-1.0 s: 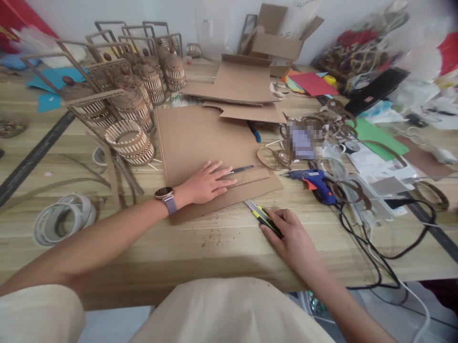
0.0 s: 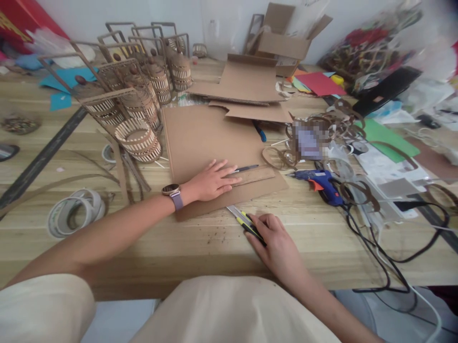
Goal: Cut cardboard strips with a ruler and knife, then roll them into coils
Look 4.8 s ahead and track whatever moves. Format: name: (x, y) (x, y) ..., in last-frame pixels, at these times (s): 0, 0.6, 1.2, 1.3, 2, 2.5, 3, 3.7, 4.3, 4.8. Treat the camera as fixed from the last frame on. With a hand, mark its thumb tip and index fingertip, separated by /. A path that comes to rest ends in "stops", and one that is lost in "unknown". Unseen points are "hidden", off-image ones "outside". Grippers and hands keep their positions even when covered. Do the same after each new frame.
yellow and black utility knife: (248, 226) (240, 225) (231, 227) (229, 227) (217, 230) (211, 234) (206, 235) (202, 230) (198, 229) (201, 236)
right hand: (248, 230)/(245, 214) (241, 231)/(236, 216) (236, 233)/(230, 217) (234, 234)/(228, 218) (224, 236)/(218, 221) (220, 238)/(214, 222) (216, 240)/(210, 227) (214, 234)/(208, 224) (215, 229)/(208, 218) (219, 237)/(210, 225)

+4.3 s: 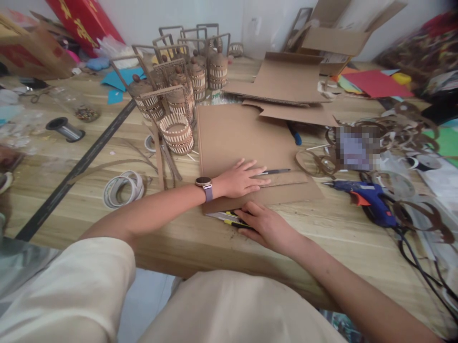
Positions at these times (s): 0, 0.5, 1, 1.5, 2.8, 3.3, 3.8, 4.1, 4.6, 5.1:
yellow and black utility knife: (233, 220) (235, 228) (244, 239) (254, 243) stops
narrow cardboard strip with blue print: hidden hidden hidden (258, 193) hidden (290, 227) (268, 170) (254, 163) (244, 168) (245, 166)
left hand: (258, 188)/(269, 183) (258, 191)/(268, 182) (244, 213)/(262, 188) (244, 196)/(261, 182) (243, 201)/(260, 184) (239, 206)/(258, 191) unknown
right hand: (240, 226)/(232, 215) (242, 235)/(234, 221) (251, 253)/(242, 226) (281, 207)/(275, 199) unknown

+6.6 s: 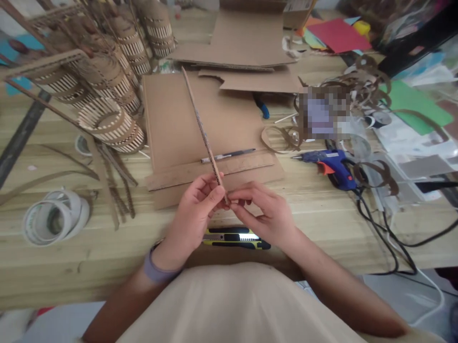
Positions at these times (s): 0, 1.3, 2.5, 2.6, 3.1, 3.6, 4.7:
narrow cardboard strip with blue print: (206, 142) (206, 145) (204, 123) (205, 123) (208, 118) (214, 135) (212, 148)
left hand: (230, 186)/(223, 176) (230, 188)/(221, 181) (228, 192)/(220, 183) (228, 192)/(219, 184) (228, 193)/(222, 185) (229, 194)/(226, 184) (225, 208)/(225, 219)
right hand: (233, 203)/(229, 203) (231, 203)/(226, 206) (226, 202)/(226, 208) (226, 202)/(226, 208) (227, 204)/(229, 210) (229, 205)/(234, 214) (234, 206)/(235, 213)

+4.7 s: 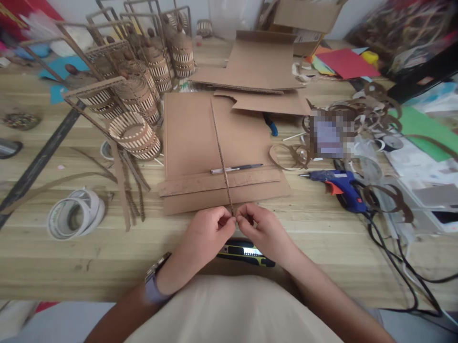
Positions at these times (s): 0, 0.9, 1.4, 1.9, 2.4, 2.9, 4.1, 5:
narrow cardboard strip with blue print: (223, 161) (234, 166) (232, 170) (266, 186) (255, 183) (217, 172) (212, 167) (213, 163)
left hand: (231, 220)/(230, 231) (230, 221)/(231, 230) (227, 220)/(227, 232) (136, 213)/(118, 261) (255, 243)/(255, 241) (234, 205)/(233, 204) (233, 204)/(229, 200) (231, 203)/(229, 199)
right hand: (240, 219)/(241, 225) (243, 214)/(241, 220) (241, 217)/(235, 204) (274, 189)/(264, 181) (249, 189)/(247, 194) (241, 216)/(235, 218) (241, 220)/(234, 227) (238, 220)/(237, 231)

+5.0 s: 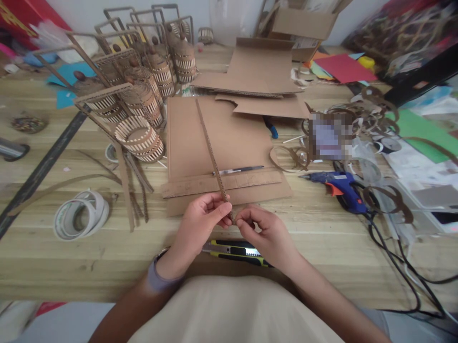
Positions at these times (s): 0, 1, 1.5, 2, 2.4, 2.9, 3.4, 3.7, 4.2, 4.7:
narrow cardboard strip with blue print: (215, 165) (253, 175) (254, 175) (242, 168) (241, 170) (239, 168) (235, 167) (239, 166) (238, 167) (242, 169)
left hand: (234, 203)/(231, 200) (230, 221)/(234, 230) (232, 220)/(234, 228) (233, 217)/(237, 223) (231, 218)/(236, 226) (228, 216)/(234, 221) (235, 215)/(231, 206) (234, 217)/(233, 206) (227, 219)/(231, 210) (236, 216)/(242, 209)
right hand: (241, 220)/(240, 231) (242, 218)/(239, 227) (245, 218)/(243, 224) (243, 218)/(241, 223) (244, 215)/(244, 221) (243, 214)/(240, 217) (239, 213)/(235, 220) (237, 214)/(234, 220) (233, 215)/(231, 222) (238, 214)/(234, 219)

